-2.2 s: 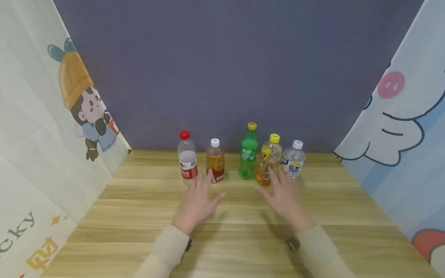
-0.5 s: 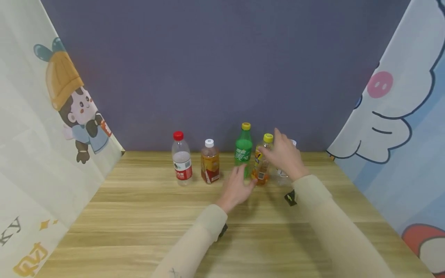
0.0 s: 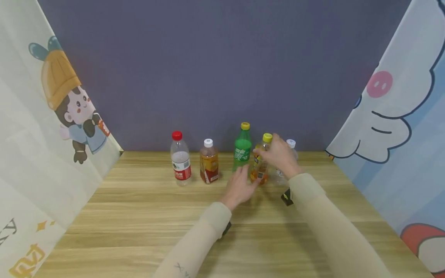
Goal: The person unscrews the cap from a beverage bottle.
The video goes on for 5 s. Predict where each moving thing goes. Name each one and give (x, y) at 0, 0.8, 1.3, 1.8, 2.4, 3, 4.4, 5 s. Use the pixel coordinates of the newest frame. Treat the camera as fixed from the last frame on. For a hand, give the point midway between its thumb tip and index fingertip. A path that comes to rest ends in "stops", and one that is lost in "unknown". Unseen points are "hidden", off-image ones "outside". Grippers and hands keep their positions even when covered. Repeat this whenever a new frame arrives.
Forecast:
iced tea bottle with yellow label: (261, 161) (264, 165) (261, 166) (255, 166) (247, 167) (240, 167) (227, 173) (228, 169)
yellow cap of the iced tea bottle: (267, 137) (273, 142) (275, 145) (271, 146) (266, 148) (259, 151) (251, 166) (251, 163)
left hand: (256, 172) (258, 170) (259, 172) (254, 172) (248, 172) (241, 176) (221, 180) (220, 177)
right hand: (267, 142) (272, 151) (271, 155) (265, 159) (260, 158) (254, 161) (259, 166) (258, 165)

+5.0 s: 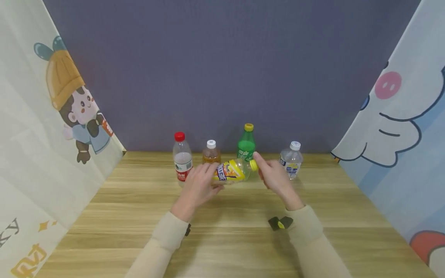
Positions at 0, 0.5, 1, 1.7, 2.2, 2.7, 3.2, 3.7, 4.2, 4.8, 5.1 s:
left hand: (223, 178) (222, 179) (223, 180) (223, 184) stops

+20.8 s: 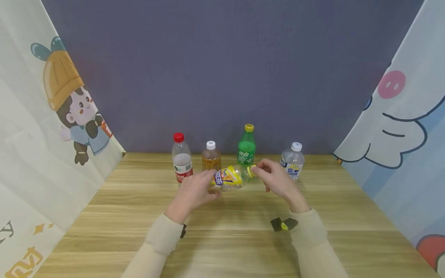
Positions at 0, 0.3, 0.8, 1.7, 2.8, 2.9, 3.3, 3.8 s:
iced tea bottle with yellow label: (227, 178) (227, 178) (224, 175) (219, 169) (215, 172) (215, 172) (210, 170) (189, 160)
yellow cap of the iced tea bottle: (252, 171) (253, 170) (255, 170) (250, 180) (252, 193) (252, 195) (251, 198) (250, 199)
left hand: (219, 187) (219, 187) (218, 186) (220, 180) (220, 181) (219, 181) (215, 179) (197, 165)
right hand: (255, 172) (256, 172) (258, 172) (254, 185) (254, 199) (254, 200) (254, 202) (254, 205)

